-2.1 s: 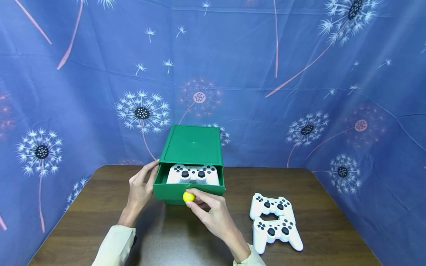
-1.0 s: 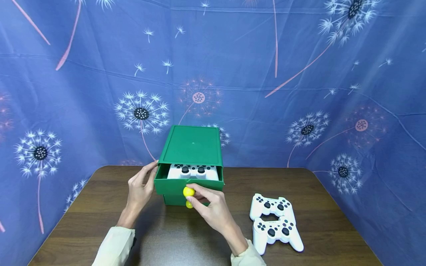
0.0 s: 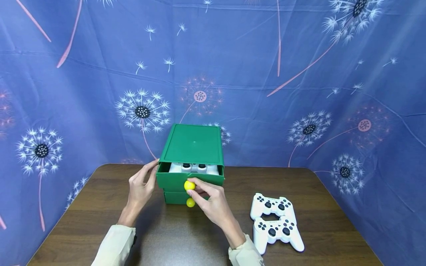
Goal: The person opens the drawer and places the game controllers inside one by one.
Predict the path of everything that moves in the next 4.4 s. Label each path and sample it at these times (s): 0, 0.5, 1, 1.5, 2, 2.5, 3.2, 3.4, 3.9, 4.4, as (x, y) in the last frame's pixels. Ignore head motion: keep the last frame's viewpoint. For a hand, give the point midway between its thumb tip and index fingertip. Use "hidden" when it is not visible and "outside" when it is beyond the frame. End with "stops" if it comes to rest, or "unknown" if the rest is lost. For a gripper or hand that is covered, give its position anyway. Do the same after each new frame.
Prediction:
green drawer with yellow knob: (190, 181) (190, 179) (191, 177) (191, 176) (191, 175) stops
right hand: (190, 189) (190, 186) (190, 184) (191, 182) (191, 181) (191, 179) stops

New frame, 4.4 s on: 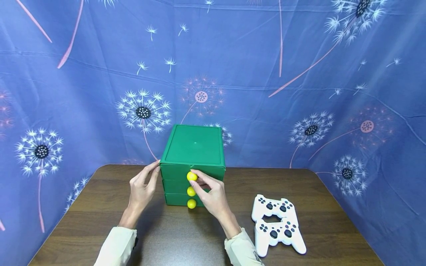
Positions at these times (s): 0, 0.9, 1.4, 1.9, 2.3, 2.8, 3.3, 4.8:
green drawer with yellow knob: (192, 188) (192, 188) (192, 188) (192, 188) (192, 190) (192, 193) (192, 195) (191, 202)
right hand: (194, 178) (197, 192) (191, 194) (192, 194) (192, 196) (190, 202) (191, 206) (190, 218)

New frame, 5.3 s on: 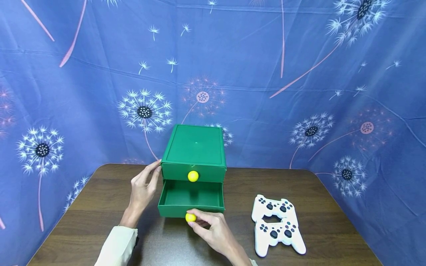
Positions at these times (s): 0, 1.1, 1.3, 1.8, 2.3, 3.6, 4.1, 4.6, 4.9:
right hand: (191, 221) (190, 230) (190, 231) (190, 234) (190, 235) (225, 242) (244, 236) (258, 234) (270, 230)

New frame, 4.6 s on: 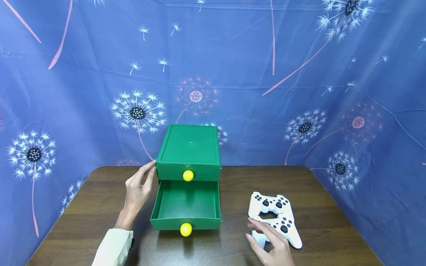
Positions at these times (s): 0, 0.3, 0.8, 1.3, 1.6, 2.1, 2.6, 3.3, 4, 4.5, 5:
right hand: (253, 231) (265, 227) (278, 222) (286, 219) (290, 217) (295, 214) (297, 214) (298, 214) (297, 215) (293, 214) (293, 212)

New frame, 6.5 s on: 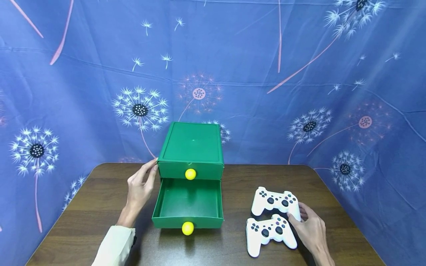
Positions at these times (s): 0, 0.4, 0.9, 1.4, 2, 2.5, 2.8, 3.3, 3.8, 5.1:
white game controller: (276, 200) (273, 201) (268, 201) (263, 200) (253, 198) (245, 196) (238, 197) (224, 197) (215, 196) (204, 191)
right hand: (299, 211) (297, 211) (291, 212) (288, 210) (278, 208) (270, 206) (263, 207) (250, 206) (240, 204) (228, 200)

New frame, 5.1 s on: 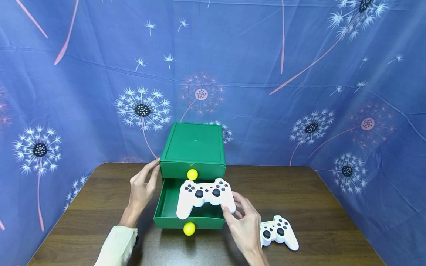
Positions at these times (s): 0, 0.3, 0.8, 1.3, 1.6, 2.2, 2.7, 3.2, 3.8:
white game controller: (206, 192) (204, 191) (203, 195) (200, 195) (199, 195) (196, 196) (192, 201) stops
right hand: (230, 201) (228, 200) (224, 200) (220, 201) (219, 201) (217, 202) (218, 202) (218, 205) (190, 234)

